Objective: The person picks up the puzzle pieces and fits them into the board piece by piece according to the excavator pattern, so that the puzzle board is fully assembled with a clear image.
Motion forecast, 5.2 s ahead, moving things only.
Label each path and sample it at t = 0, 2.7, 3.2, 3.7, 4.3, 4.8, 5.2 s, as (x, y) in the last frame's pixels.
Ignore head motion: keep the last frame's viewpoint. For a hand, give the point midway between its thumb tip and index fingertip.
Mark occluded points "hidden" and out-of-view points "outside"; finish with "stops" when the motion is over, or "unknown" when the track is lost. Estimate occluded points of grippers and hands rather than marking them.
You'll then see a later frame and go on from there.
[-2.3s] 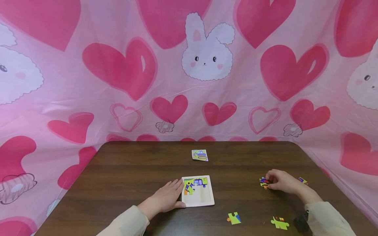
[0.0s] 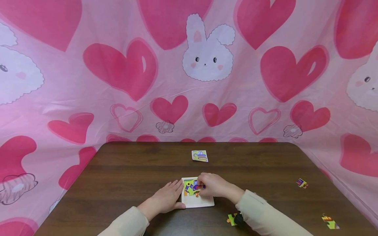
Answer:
right hand: (199, 193) (260, 158) (283, 165) (300, 179) (307, 185) (308, 188) (303, 183)

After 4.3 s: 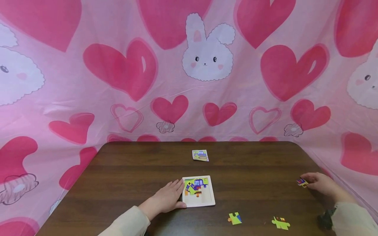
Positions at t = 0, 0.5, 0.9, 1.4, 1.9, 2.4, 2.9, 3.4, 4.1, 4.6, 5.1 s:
purple puzzle piece with red stripes: (302, 182) (301, 182) (296, 179) (273, 167) (245, 166) (223, 176) (207, 187) stops
right hand: (307, 184) (309, 187) (304, 182) (279, 171) (251, 169) (229, 180) (212, 190) (208, 192) (206, 194) stops

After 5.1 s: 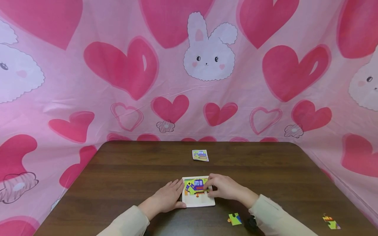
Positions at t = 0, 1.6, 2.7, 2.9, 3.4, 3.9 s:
green puzzle piece with blue corner: (234, 219) (235, 219) (208, 201) (204, 202) (200, 200) (194, 198)
right hand: (205, 196) (239, 223) (212, 206) (208, 205) (198, 204) (193, 203)

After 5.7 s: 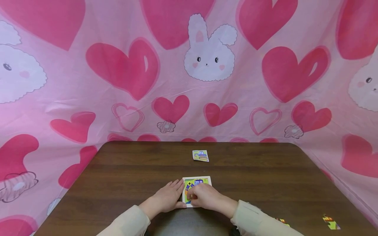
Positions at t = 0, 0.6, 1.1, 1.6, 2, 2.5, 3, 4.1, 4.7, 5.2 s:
right hand: (190, 205) (191, 205) (191, 208) (187, 204) (188, 204) (188, 203) (189, 201) (190, 198) (226, 182) (265, 204)

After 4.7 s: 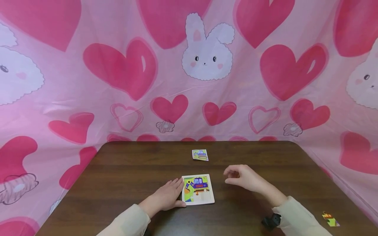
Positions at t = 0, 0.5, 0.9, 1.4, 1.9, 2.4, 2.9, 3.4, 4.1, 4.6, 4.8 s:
green puzzle piece with orange track marks: (281, 219) (281, 219) (279, 222) (278, 221) (265, 207) (239, 186) (218, 182) (202, 191) (198, 196) stops
right hand: (225, 181) (264, 202) (285, 223) (287, 225) (272, 210) (245, 191) (223, 186) (207, 194) (202, 200) stops

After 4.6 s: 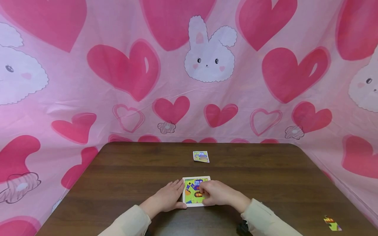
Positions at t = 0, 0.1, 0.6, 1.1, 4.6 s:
green, orange and gray corner puzzle piece: (333, 224) (333, 224) (333, 224) (333, 224) (319, 207)
right hand: (202, 202) (201, 203) (200, 204) (211, 195) (322, 210)

